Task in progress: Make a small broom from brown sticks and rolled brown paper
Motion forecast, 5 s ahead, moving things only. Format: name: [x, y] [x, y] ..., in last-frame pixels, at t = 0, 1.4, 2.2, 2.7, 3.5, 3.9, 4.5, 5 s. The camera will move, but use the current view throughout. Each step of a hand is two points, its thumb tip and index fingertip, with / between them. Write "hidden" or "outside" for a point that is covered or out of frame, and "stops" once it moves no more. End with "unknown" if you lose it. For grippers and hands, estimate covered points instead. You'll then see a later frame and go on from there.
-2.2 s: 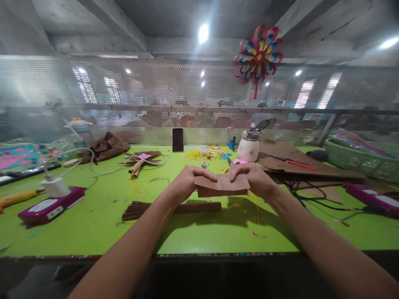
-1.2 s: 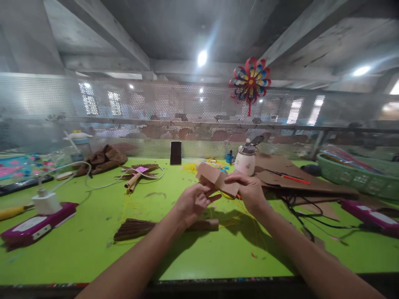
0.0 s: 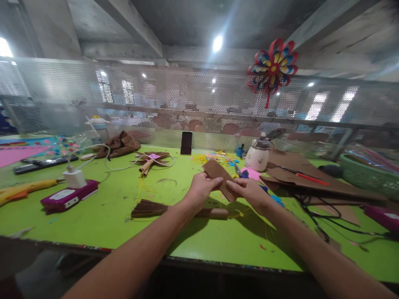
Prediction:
brown paper strip: [221, 180] [226, 183] [231, 190] [234, 195] [225, 184] [218, 178] [207, 170] [227, 192]
left hand: [225, 180]/[223, 175] [228, 183]/[228, 180] [233, 188]/[233, 185] [238, 194]/[236, 194] [228, 182]/[227, 179] [220, 176]/[219, 175] [209, 166]/[208, 165] [230, 187]/[230, 188]
right hand: [228, 184]/[228, 191] [230, 181]/[233, 186] [233, 180]/[237, 186] [234, 178]/[239, 184] [229, 181]/[234, 192] [227, 186]/[233, 194] [230, 190]/[235, 197] [229, 183]/[227, 184]

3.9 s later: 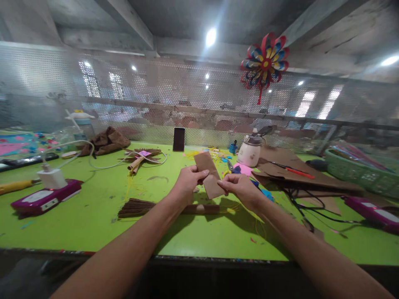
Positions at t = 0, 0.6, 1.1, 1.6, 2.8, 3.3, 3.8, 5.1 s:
brown paper strip: [209, 174] [198, 167] [218, 188] [219, 188] [203, 167] [203, 165] [212, 171] [185, 159]
large scissors with red and yellow handles: hidden hidden hidden hidden [231, 178] [231, 170] [231, 170] [243, 175]
dark blue glue gun: [239, 171] [239, 171] [239, 171] hidden [234, 171] [220, 186] stops
left hand: [211, 173]/[210, 172] [200, 163]/[200, 162] [221, 184]/[222, 185] [223, 182]/[223, 184] [201, 164]/[202, 162] [203, 166]/[201, 163] [213, 172]/[212, 166] [182, 156]/[185, 154]
right hand: [218, 182]/[224, 191] [221, 186]/[226, 194] [220, 180]/[218, 180] [230, 168]/[231, 182] [238, 177]/[238, 173] [224, 176]/[227, 178] [236, 177]/[236, 172] [235, 176]/[228, 182]

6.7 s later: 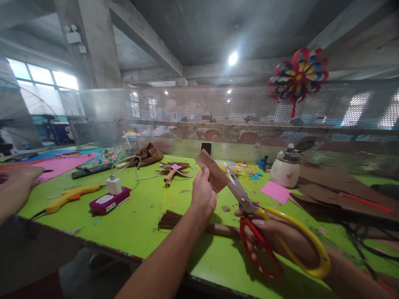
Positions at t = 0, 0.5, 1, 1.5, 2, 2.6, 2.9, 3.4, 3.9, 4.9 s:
brown paper strip: [213, 171] [213, 172] [213, 172] [219, 174] [220, 175] [225, 177] [225, 178] [231, 183] [232, 183] [235, 185]
large scissors with red and yellow handles: [261, 219] [259, 218] [258, 220] [257, 217] [254, 217] [256, 215] [255, 216] [258, 214] [258, 211] [259, 210]
left hand: [208, 168]/[211, 164] [209, 169]/[210, 164] [209, 169]/[210, 165] [217, 170]/[218, 168] [218, 171]/[220, 169] [222, 173]/[224, 170] [223, 174]/[224, 170] [230, 176]/[230, 174] [231, 178]/[230, 176] [236, 181]/[235, 180]

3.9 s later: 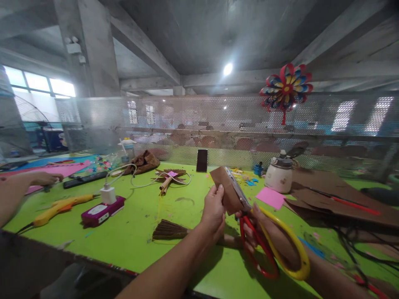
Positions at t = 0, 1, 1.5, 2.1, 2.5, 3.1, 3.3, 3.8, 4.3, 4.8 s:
brown paper strip: [228, 190] [231, 193] [230, 193] [230, 192] [231, 195] [233, 195] [235, 196] [236, 202] [228, 194] [231, 196]
brown paper offcut: hidden hidden hidden hidden hidden hidden hidden [248, 198] [278, 203] [273, 198]
large scissors with red and yellow handles: [253, 218] [253, 218] [253, 216] [255, 215] [272, 203] [274, 206] [276, 208] [294, 211] stops
left hand: [226, 185]/[226, 183] [231, 188]/[231, 187] [231, 189]/[232, 187] [232, 190]/[233, 189] [230, 189]/[231, 190] [235, 190]/[232, 195] [237, 190]/[233, 196] [240, 192]/[239, 197] [230, 193]/[224, 185] [235, 195]/[231, 190]
right hand: [250, 205]/[241, 223] [251, 202]/[251, 238] [251, 201]/[250, 235] [253, 201]/[243, 219] [262, 196]/[260, 204] [276, 202]/[276, 196] [266, 190]/[265, 194] [253, 196]/[259, 210] [277, 196]/[274, 191] [278, 194]/[275, 194]

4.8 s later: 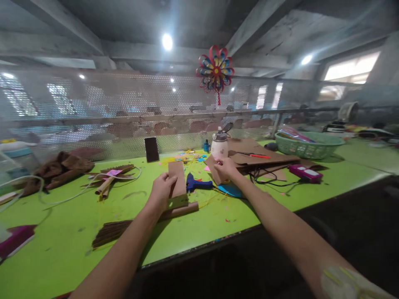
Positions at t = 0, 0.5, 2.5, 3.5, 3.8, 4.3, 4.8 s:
brown paper strip: [178, 179] [179, 179] [187, 186] [178, 178] [191, 167] [191, 167] [183, 182]
right hand: [217, 166]/[215, 166] [237, 172]/[235, 175] [192, 175]/[191, 165] [191, 190]/[180, 185] [196, 174]/[194, 172] [199, 175]/[197, 171] [198, 189]/[194, 186]

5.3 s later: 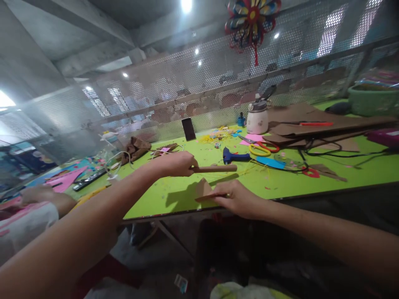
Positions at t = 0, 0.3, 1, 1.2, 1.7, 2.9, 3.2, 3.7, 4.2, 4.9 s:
brown paper strip: [207, 192] [211, 185] [212, 189] [211, 187] [208, 184] [206, 178] stops
small brown broom with rolled paper handle: [195, 169] [195, 184] [192, 192] [191, 192] [192, 191] [192, 192] [192, 191] [191, 192] [191, 189] [194, 185]
left hand: [190, 172]/[197, 175] [192, 187]/[195, 191] [198, 195]/[203, 185] [203, 191]/[205, 186] [202, 189]/[204, 187] [202, 188]/[202, 181] [206, 187]/[206, 184] [208, 187]/[207, 186] [208, 183]/[206, 188] [205, 182]/[204, 183]
right hand: [214, 199]/[203, 202] [217, 196]/[210, 197] [224, 195]/[219, 200] [221, 194]/[216, 199] [220, 190]/[219, 195] [213, 180]/[215, 182] [212, 179]/[212, 180] [211, 186]/[212, 188] unknown

